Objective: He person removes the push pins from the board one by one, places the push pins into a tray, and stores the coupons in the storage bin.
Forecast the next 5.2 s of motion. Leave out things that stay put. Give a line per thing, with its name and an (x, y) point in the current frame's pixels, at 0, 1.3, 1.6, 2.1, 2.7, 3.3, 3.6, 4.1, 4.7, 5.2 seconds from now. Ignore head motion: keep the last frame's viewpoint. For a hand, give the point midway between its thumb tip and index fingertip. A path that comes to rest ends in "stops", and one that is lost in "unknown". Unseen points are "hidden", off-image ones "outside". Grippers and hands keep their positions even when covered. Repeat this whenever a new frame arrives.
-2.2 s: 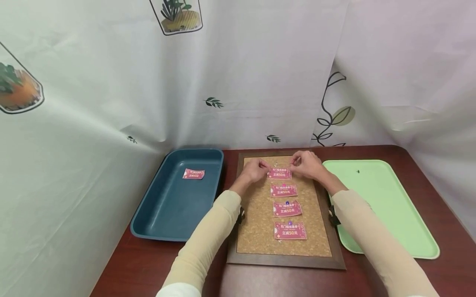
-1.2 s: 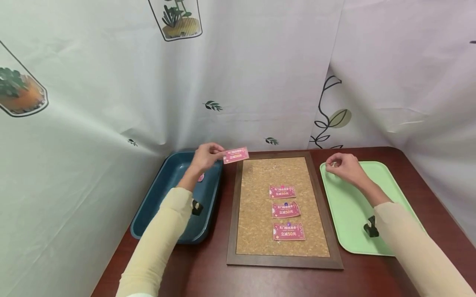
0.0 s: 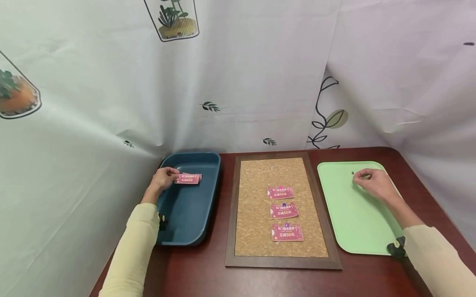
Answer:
left hand: (171, 175) (174, 175) (172, 174) (172, 173) (172, 171) (172, 164) (176, 157) (194, 145) (228, 152) (250, 163)
right hand: (356, 180) (356, 181) (356, 181) (357, 180) (358, 180) (359, 177) (354, 169) (332, 158) (304, 165) (291, 173)

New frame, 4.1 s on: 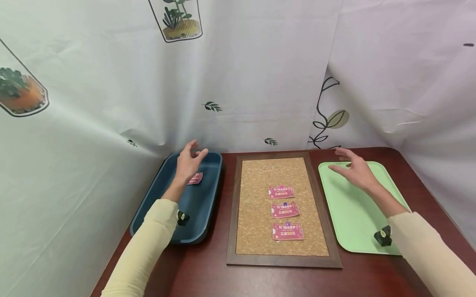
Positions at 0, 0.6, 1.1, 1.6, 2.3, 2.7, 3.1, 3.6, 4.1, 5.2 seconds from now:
left hand: (197, 145) (230, 151) (251, 162) (261, 173) (268, 187) stops
right hand: (332, 158) (305, 164) (292, 173) (284, 181) (281, 185) (280, 187) stops

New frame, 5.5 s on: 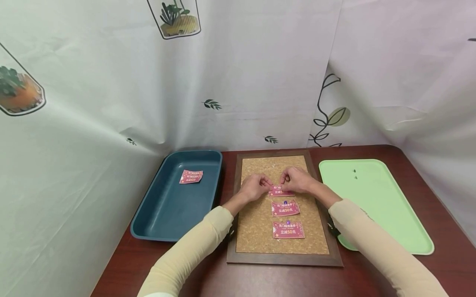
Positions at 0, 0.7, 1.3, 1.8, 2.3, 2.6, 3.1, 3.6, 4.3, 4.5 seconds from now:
pink coupon: (281, 191) (281, 191) (281, 191) (281, 191) (281, 191) (281, 191) (281, 191) (281, 191) (279, 185) (275, 179)
small pinkish push pin: (282, 184) (282, 184) (282, 184) (282, 184) (282, 184) (282, 184) (282, 184) (282, 182) (288, 177) (293, 176)
left hand: (269, 188) (269, 188) (269, 188) (269, 188) (269, 188) (270, 188) (269, 188) (269, 188) (266, 182) (261, 176)
right hand: (280, 188) (280, 189) (281, 188) (282, 188) (282, 188) (282, 187) (282, 187) (281, 186) (287, 180) (293, 180)

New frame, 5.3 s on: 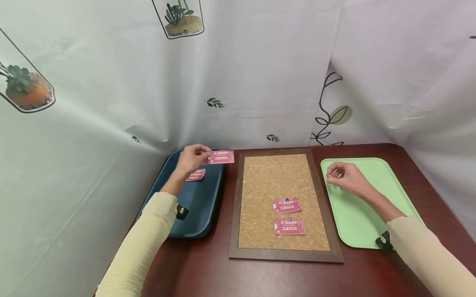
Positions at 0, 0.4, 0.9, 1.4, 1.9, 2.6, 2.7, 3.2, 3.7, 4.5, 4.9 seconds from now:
pink coupon: (221, 157) (198, 167) (191, 174) (192, 176) (194, 180) stops
small pinkish push pin: (328, 177) (345, 178) (353, 180) (356, 182) (357, 182) stops
left hand: (207, 154) (183, 162) (176, 170) (177, 174) (178, 175) (175, 173) (175, 173) (176, 171) (179, 169) (191, 159) (201, 155)
right hand: (328, 178) (346, 179) (355, 181) (357, 183) (358, 183) (360, 183) (361, 184) (362, 185) (363, 184) (362, 173) (356, 163)

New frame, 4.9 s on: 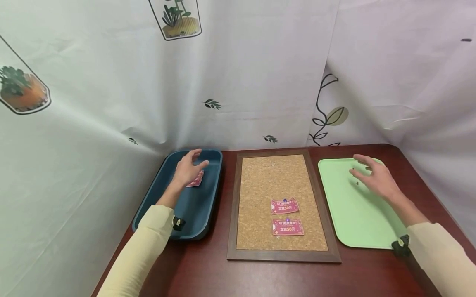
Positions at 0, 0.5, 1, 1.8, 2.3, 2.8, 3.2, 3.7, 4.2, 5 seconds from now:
left hand: (199, 156) (218, 156) (235, 164) (254, 180) (264, 191) (271, 201) (274, 204) stops
right hand: (352, 164) (332, 163) (311, 171) (289, 188) (284, 198) (283, 201) stops

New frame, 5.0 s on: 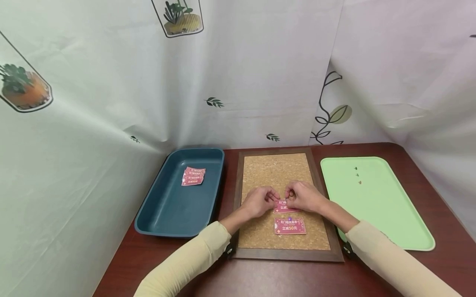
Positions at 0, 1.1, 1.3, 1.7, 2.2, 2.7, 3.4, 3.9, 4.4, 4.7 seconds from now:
pink coupon: (286, 206) (286, 206) (286, 206) (286, 206) (286, 206) (286, 206) (287, 207) (281, 201) (269, 191) (259, 184)
blue push pin: (286, 199) (286, 199) (286, 199) (286, 199) (287, 199) (287, 198) (287, 196) (289, 194) (293, 191) (298, 189)
left hand: (276, 205) (275, 205) (276, 204) (275, 205) (275, 204) (276, 204) (276, 202) (272, 195) (259, 183) (246, 176)
right hand: (287, 202) (287, 202) (287, 202) (287, 202) (287, 202) (287, 201) (287, 200) (289, 198) (295, 195) (300, 194)

